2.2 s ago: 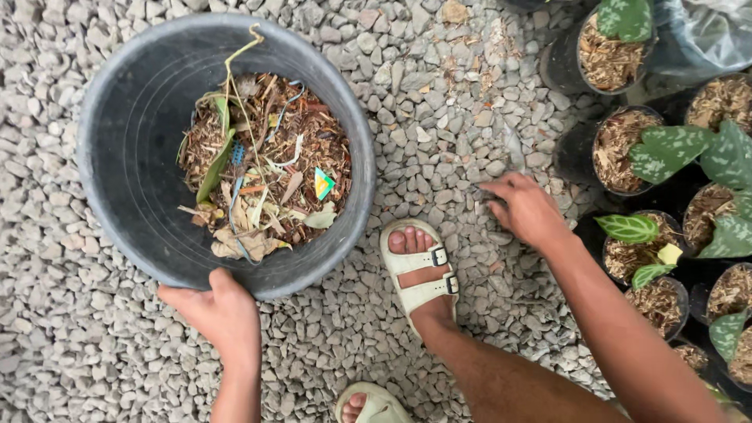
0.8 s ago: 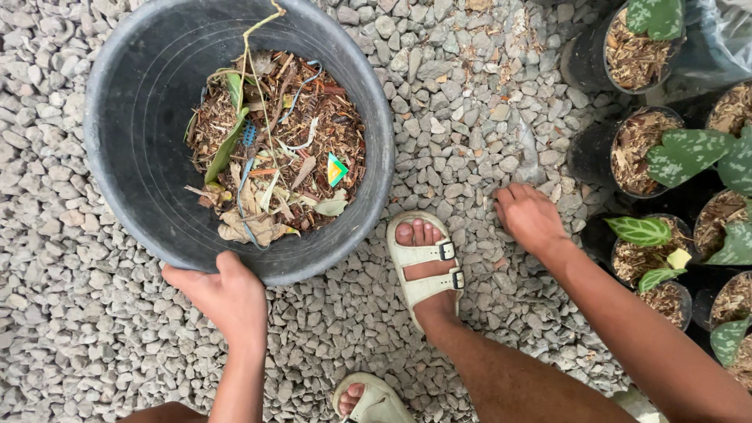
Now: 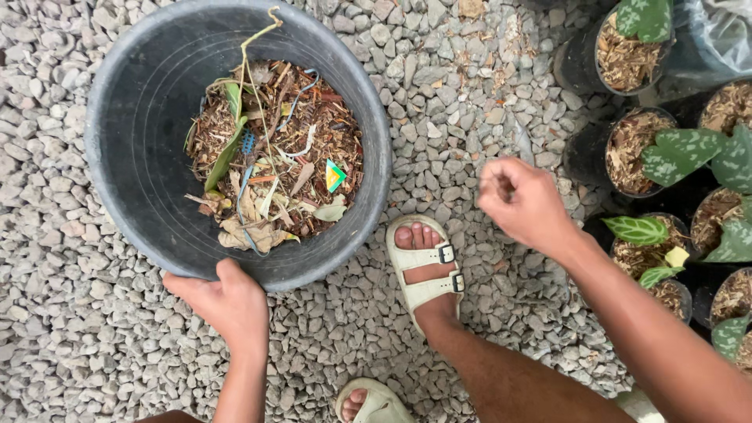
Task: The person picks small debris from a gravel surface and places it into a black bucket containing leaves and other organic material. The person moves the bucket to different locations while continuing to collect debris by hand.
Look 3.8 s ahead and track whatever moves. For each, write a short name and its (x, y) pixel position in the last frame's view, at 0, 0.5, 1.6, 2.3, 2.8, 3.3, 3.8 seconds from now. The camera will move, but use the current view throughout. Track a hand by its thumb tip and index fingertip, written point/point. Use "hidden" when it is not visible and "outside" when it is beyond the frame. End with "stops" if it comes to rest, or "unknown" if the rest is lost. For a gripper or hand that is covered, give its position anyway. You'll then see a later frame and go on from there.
black plastic bucket of plant debris: (239, 145) (236, 148) (235, 156) (249, 164) (252, 162) (253, 164) (249, 176)
left hand: (223, 267)/(191, 251) (223, 269)/(186, 253) (221, 270)/(188, 255) (229, 272)/(200, 260) (232, 270)/(206, 260) (232, 268)/(204, 260) (230, 276)/(200, 267)
right hand: (479, 194)/(483, 194) (515, 140)/(522, 115) (511, 109)/(514, 99) (491, 84)/(492, 81) (473, 85)/(471, 84) (456, 69)/(449, 45) (452, 84)/(460, 78)

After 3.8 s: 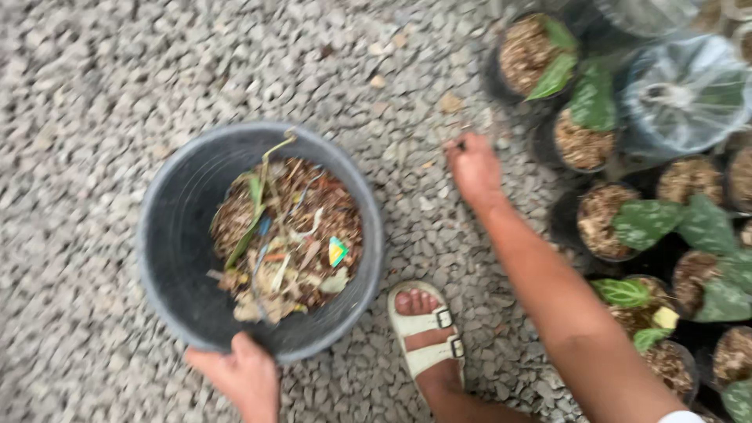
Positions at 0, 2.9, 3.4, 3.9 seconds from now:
black plastic bucket of plant debris: (261, 241) hidden hidden (224, 240)
right hand: (446, 152)/(453, 147) (453, 172)/(452, 163) (442, 163)/(448, 157) (304, 263)/(302, 257)

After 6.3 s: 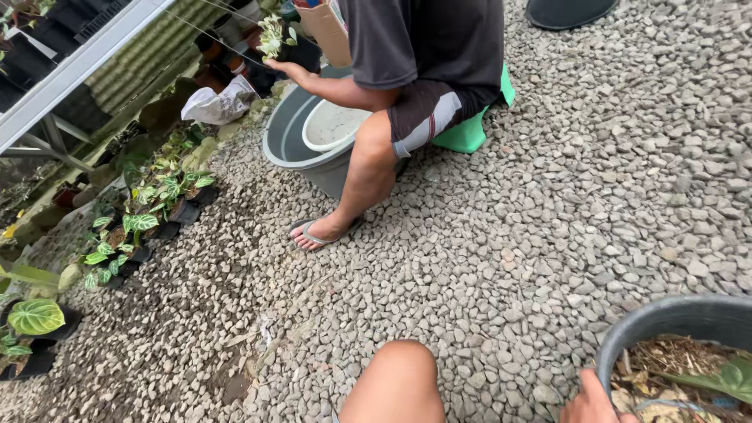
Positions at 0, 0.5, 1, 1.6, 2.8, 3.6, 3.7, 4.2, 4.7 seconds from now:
black plastic bucket of plant debris: (687, 370) (691, 359) outside (610, 364) (603, 355) (606, 361) (606, 361) (590, 344) (588, 345)
left hand: (618, 408)/(580, 377) (613, 402)/(574, 365) (598, 408)/(556, 362) (508, 362)/(501, 333) (500, 354)/(496, 328) (502, 359)/(499, 333) (502, 359)/(499, 334) (491, 351)/(490, 327) (491, 351)/(489, 325)

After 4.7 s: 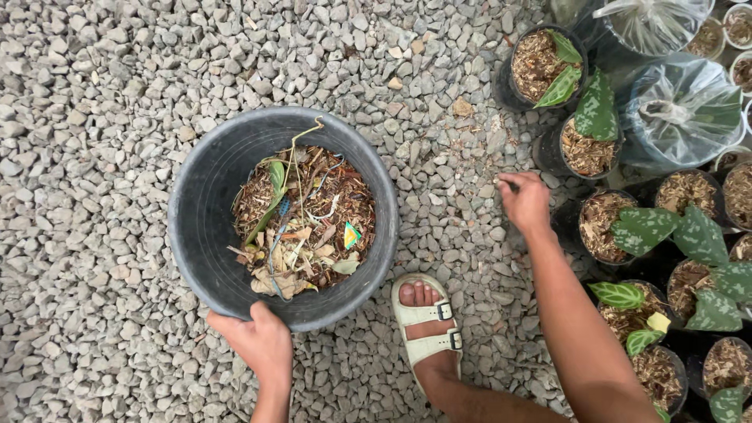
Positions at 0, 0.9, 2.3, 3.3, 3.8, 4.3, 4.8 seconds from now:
black plastic bucket of plant debris: (283, 219) (283, 221) (256, 221) (253, 222) (276, 229) (321, 232) (354, 221)
left hand: (255, 307)/(231, 297) (255, 307)/(231, 298) (231, 310)/(202, 300) (230, 311)/(198, 301) (248, 307)/(212, 299) (290, 303)/(259, 296) (321, 294)/(311, 282)
right hand: (502, 181)/(502, 170) (494, 182)/(495, 179) (502, 216)/(511, 207) (508, 208)/(509, 210) (387, 218)/(399, 180) (402, 231)/(394, 219) (436, 233)/(430, 220)

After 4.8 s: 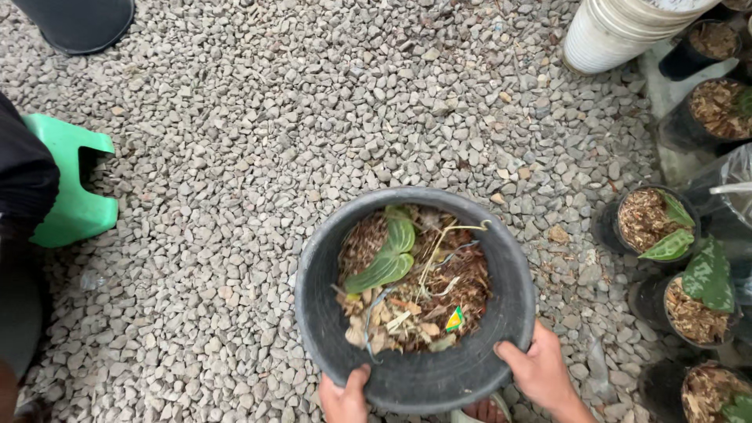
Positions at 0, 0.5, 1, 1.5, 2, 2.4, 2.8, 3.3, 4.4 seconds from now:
black plastic bucket of plant debris: (415, 300) (353, 249) (321, 160) (351, 167) (382, 207) (354, 219) (361, 205) (349, 149) (317, 176)
left hand: (362, 363)/(355, 346) (317, 323)/(316, 317) (286, 221)/(252, 216) (287, 170)/(264, 163) (305, 192)/(295, 185) (287, 212)/(272, 204) (298, 203)/(285, 198) (286, 157)/(275, 149) (258, 161)/(238, 161)
right hand: (495, 338)/(492, 322) (435, 269)/(430, 248) (379, 172)/(399, 146) (411, 167)/(429, 150) (448, 203)/(456, 182) (429, 215)/(437, 193) (435, 192)/(442, 173) (418, 138)/(422, 137) (498, 112)/(500, 113)

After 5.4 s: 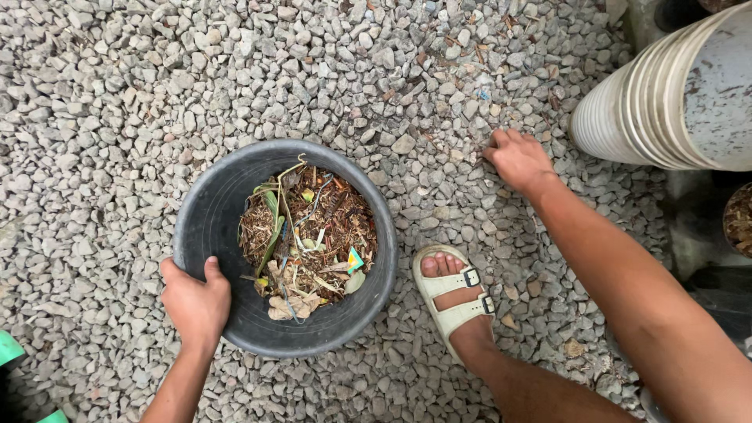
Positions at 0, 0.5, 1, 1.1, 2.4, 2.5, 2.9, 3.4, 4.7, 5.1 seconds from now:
black plastic bucket of plant debris: (286, 248) (289, 246) (297, 245) (297, 246) (307, 244) (310, 243) (301, 240) (301, 240) (271, 243) (272, 241)
left hand: (212, 259)/(185, 261) (214, 259)/(188, 263) (220, 257)/(194, 258) (220, 257)/(195, 258) (230, 254)/(207, 256) (232, 256)/(208, 257) (284, 273)/(264, 238) (476, 248)/(457, 137) (196, 188)/(200, 179) (193, 193)/(196, 184)
right hand: (503, 162)/(489, 158) (437, 150)/(432, 147) (446, 147)/(445, 145) (447, 150)/(445, 147) (394, 181)/(385, 166) (393, 159)/(384, 144) (416, 114)/(404, 98) (420, 110)/(418, 106) (407, 119)/(401, 101) (428, 125)/(427, 117)

